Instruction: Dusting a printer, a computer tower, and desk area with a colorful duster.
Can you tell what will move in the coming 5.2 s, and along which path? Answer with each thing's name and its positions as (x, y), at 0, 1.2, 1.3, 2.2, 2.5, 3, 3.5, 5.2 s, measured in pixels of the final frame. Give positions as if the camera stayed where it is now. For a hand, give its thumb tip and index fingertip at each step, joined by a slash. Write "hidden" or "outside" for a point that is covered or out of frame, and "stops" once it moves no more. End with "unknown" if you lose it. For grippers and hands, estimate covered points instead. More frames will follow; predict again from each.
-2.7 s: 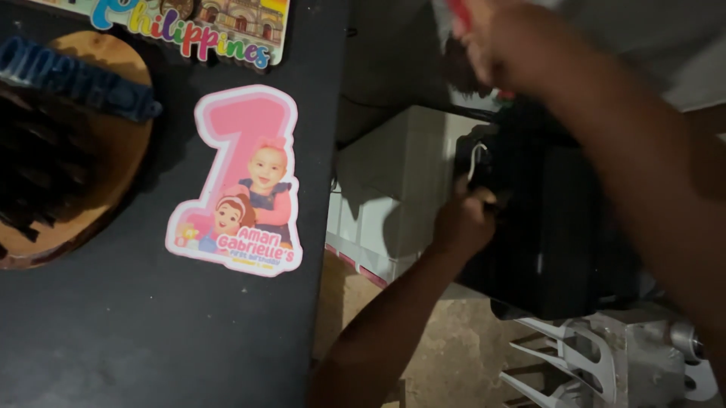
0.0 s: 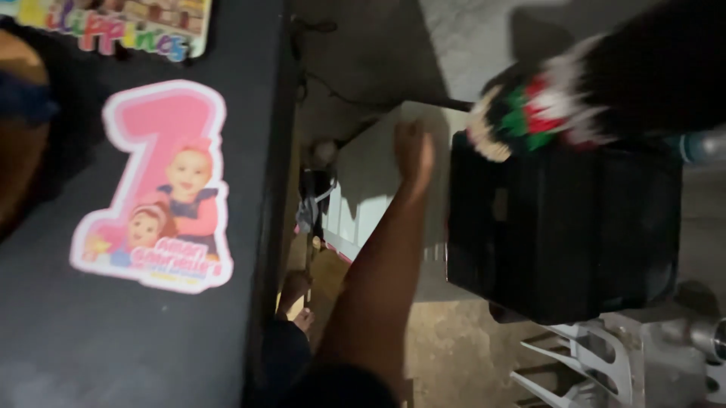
multicolored yarn duster with red handle: hidden (457, 88) (443, 89) (423, 67) (434, 87) (432, 91) (433, 78) hidden
left hand: (423, 120)/(420, 125) (399, 158)/(401, 158) (398, 158)/(401, 159) (367, 157)/(372, 160) (364, 153)/(371, 156) (372, 149)/(377, 153) (368, 146)/(372, 154) (465, 135)/(461, 136)

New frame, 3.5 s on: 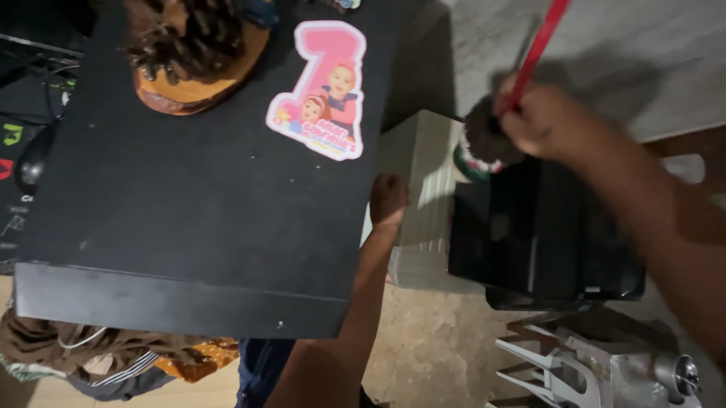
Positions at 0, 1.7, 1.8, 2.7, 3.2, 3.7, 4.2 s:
multicolored yarn duster with red handle: (488, 136) hidden hidden (514, 375) (511, 378) (491, 382) (414, 388)
thin white cable: hidden (461, 172) (457, 174) (461, 178) (455, 179) (464, 189) (464, 189)
left hand: (407, 178)/(406, 186) (482, 186)/(479, 186) (483, 188)/(479, 189) (498, 209)/(489, 207) (490, 215)/(478, 203) (444, 270)/(442, 271) outside

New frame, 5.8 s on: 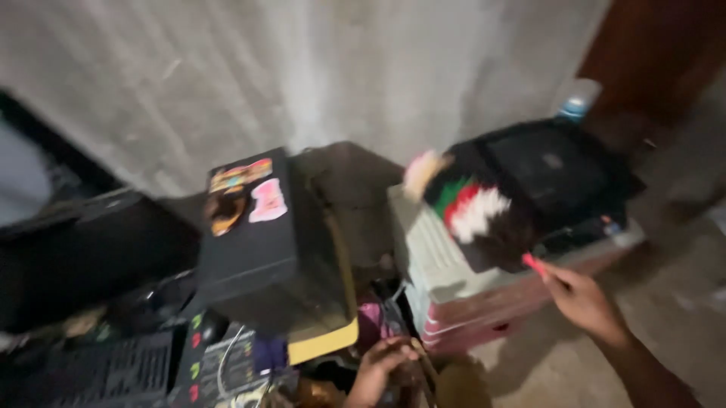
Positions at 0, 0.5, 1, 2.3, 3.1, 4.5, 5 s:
multicolored yarn duster with red handle: (474, 213) (480, 216) (434, 185) (264, 222) (276, 216) hidden hidden
pine cone souvenir on wooden base: (227, 209) (227, 209) (227, 209) (53, 235) (26, 251) (229, 202) (223, 207)
left hand: (403, 351)/(408, 340) (362, 349)/(361, 338) (178, 322)/(178, 315) (15, 244)/outside outside (208, 182)/(207, 180) (204, 191)/(202, 184)
right hand: (547, 274)/(538, 258) (542, 315)/(540, 306) (487, 297)/(485, 293) (358, 227)/(353, 217) (382, 243)/(375, 230) unknown

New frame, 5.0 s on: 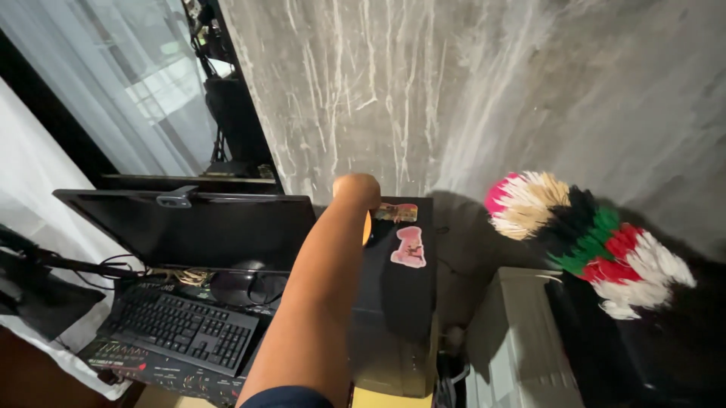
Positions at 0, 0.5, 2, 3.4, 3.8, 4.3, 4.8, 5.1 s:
multicolored yarn duster with red handle: hidden (571, 244) (480, 247) (490, 206) (576, 185) (575, 191) (561, 196) (577, 199)
pine cone souvenir on wooden base: (366, 227) (368, 226) (309, 230) (372, 181) (367, 210) (388, 287) (397, 290) (397, 290)
left hand: (371, 211)/(368, 204) (373, 206)/(370, 203) (335, 212)/(324, 202) (353, 162)/(377, 157) (387, 215)/(374, 203) (387, 301)/(391, 277) (415, 236)/(408, 227) (424, 253)/(413, 229)

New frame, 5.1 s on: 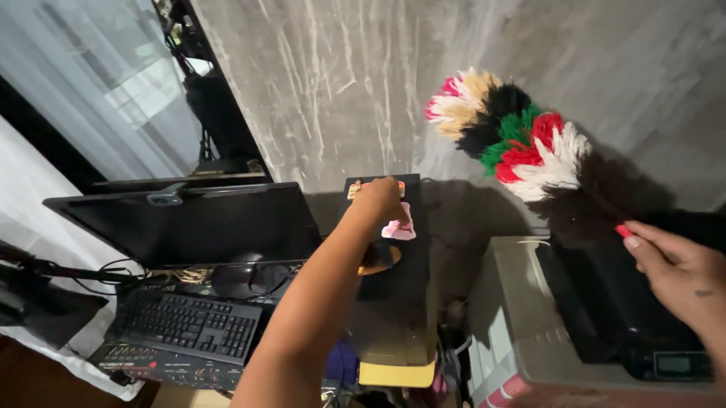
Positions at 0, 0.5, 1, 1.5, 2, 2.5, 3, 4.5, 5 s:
multicolored yarn duster with red handle: (542, 156) (537, 153) (539, 158) (556, 172) (539, 172) (546, 174) (436, 189) (436, 238) (439, 175)
colorful Philippines souvenir magnet: (375, 189) (375, 189) (375, 189) (390, 189) (392, 180) (391, 162) (332, 80) (337, 124) (354, 132)
left hand: (403, 223)/(392, 201) (414, 203)/(396, 184) (362, 171)/(363, 170) (381, 200)/(379, 192) (382, 194)/(373, 188) (385, 169)/(372, 168) (332, 95)/(313, 85) (334, 125)/(316, 90) (351, 138)/(339, 104)
right hand: (629, 239)/(630, 226) (627, 234)/(628, 222) (628, 236)/(631, 222) (643, 251)/(642, 239) (626, 246)/(625, 236) (630, 247)/(629, 236) (535, 215)/(526, 204) (530, 246)/(523, 235) (510, 204)/(505, 198)

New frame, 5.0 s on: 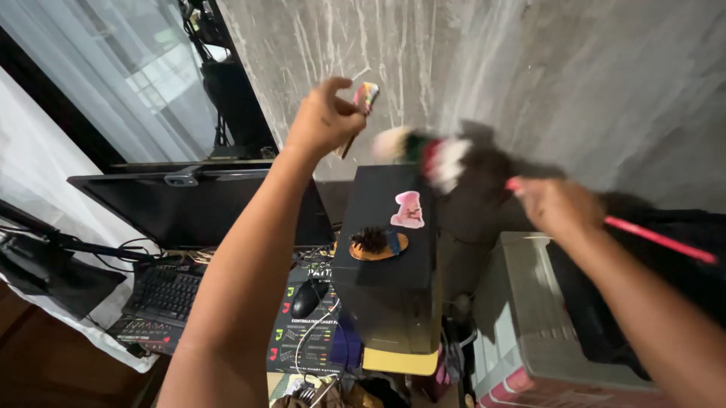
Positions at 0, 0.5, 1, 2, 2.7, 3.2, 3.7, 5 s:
multicolored yarn duster with red handle: (448, 164) (540, 151) (589, 159) hidden hidden (480, 244) (425, 333) (509, 370)
pine cone souvenir on wooden base: (377, 243) (377, 243) (377, 243) (385, 239) (373, 193) (374, 201) stops
colorful Philippines souvenir magnet: (360, 113) (387, 170) (390, 181) (393, 173) stops
left hand: (359, 122)/(348, 87) (383, 177)/(387, 169) (379, 182)/(393, 165) (374, 252)/(380, 228) (381, 200)/(363, 196) (285, 215)/(277, 216) (202, 387)/(210, 385) outside
right hand: (521, 197)/(515, 191) (621, 209)/(623, 199) (676, 232)/(673, 220) unknown

